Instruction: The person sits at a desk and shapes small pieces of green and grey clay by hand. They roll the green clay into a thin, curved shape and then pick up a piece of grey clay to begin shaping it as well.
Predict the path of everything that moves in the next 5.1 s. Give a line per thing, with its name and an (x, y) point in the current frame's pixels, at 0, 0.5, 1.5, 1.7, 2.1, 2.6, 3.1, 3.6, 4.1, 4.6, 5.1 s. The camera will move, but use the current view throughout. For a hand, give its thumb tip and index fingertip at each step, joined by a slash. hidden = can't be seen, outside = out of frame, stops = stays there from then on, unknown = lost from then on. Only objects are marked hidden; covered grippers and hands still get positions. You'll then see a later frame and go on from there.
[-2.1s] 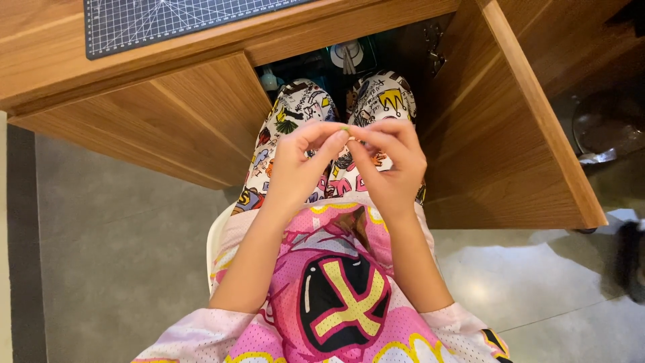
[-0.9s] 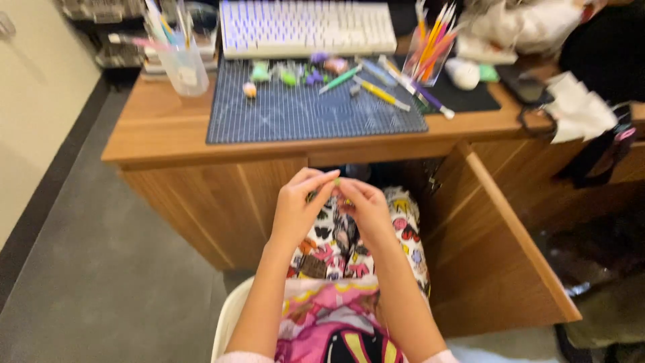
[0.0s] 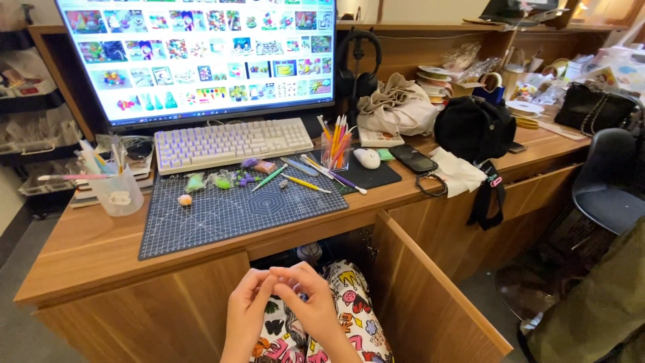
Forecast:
small green clay piece: hidden hidden hidden (289, 304) hidden hidden hidden hidden (280, 289) (289, 293) (291, 296)
left hand: (274, 276)/(284, 280) (273, 281)/(283, 299) (289, 303)/(293, 294) (291, 306)/(292, 303) (281, 296)/(284, 299) (280, 291)/(280, 286) (286, 292)/(287, 277) (282, 291)/(285, 282) (275, 289)/(284, 294) (285, 301)/(277, 279) (290, 298)/(286, 288)
right hand: (276, 284)/(268, 271) (278, 285)/(274, 283) (285, 290)/(291, 301) (287, 294)/(285, 299) (283, 291)/(281, 294) (285, 286)/(282, 290) (293, 279)/(284, 281) (288, 285)/(281, 289) (279, 293)/(274, 283) (301, 288)/(290, 291) (297, 298)/(295, 298)

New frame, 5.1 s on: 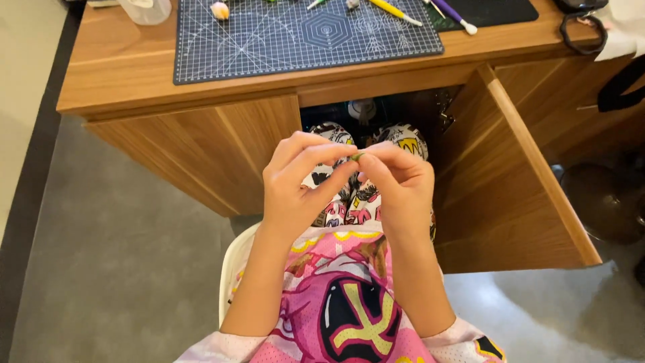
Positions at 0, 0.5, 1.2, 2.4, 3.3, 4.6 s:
small green clay piece: (356, 156) (363, 163) (325, 125) (265, 118) (349, 142) (347, 151)
left hand: (356, 159)/(354, 147) (353, 160)/(355, 157) (315, 136)/(321, 133) (262, 131)/(261, 128) (332, 156)/(335, 154) (342, 156)/(341, 149)
right hand: (361, 160)/(358, 159) (374, 162)/(367, 166) (380, 140)/(359, 140) (379, 142)/(358, 146) (351, 149)/(342, 151) (357, 152)/(354, 151)

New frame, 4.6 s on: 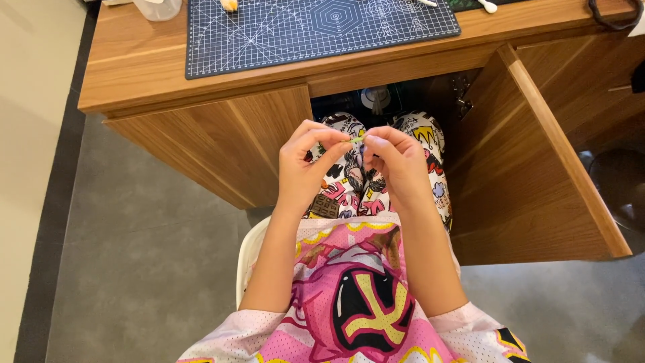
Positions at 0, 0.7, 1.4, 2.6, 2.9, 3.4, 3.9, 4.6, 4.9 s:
right hand: (367, 140)/(364, 139) (364, 141)/(361, 142) (356, 152)/(355, 151) (357, 147)/(352, 144) (360, 148)/(354, 143) (366, 146)/(363, 154) (361, 150)/(355, 143) (368, 141)/(364, 143) (362, 145)/(360, 145)

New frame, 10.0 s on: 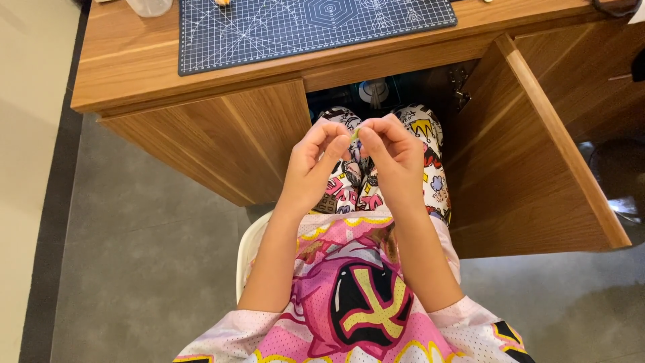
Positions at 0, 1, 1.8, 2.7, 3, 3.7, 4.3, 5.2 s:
small green clay piece: (356, 133) (350, 136) (349, 139) (352, 136) (354, 136) (353, 137) (350, 133) (468, 122)
left hand: (346, 136)/(352, 142) (345, 134)/(348, 135) (346, 141)/(347, 148) (341, 134)/(350, 138) (345, 136)/(347, 135) (347, 135)/(351, 134) (338, 126)/(349, 134) (334, 133)/(354, 132)
right hand: (363, 130)/(357, 135) (352, 138)/(350, 143) (352, 140)/(354, 132) (361, 134)/(357, 139) (358, 136)/(350, 132) (357, 140)/(351, 149) (360, 139)/(351, 135) (473, 125)/(467, 124)

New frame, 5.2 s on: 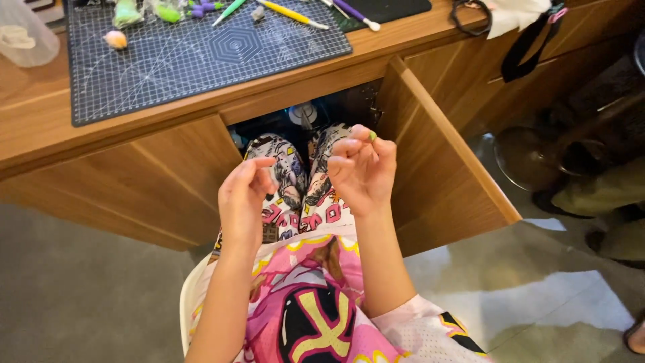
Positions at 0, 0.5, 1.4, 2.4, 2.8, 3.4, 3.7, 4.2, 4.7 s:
small green clay piece: (372, 136) (287, 90) (142, 12) (146, 39) (155, 35) hidden hidden hidden hidden
left hand: (252, 163)/(272, 159) (254, 158)/(271, 154) (231, 131)/(247, 130) (150, 51)/(140, 36) (149, 32)/(151, 35) (170, 40)/(162, 22) (188, 65)/(167, 40) (200, 41)/(174, 26) (213, 58)/(190, 34)
right hand: (375, 138)/(371, 138) (355, 129)/(354, 117) (146, 9)/outside outside/(281, 5) outside/(275, 6) outside/(272, 6) outside/(273, 2) outside/(273, 5) outside/(269, 3)

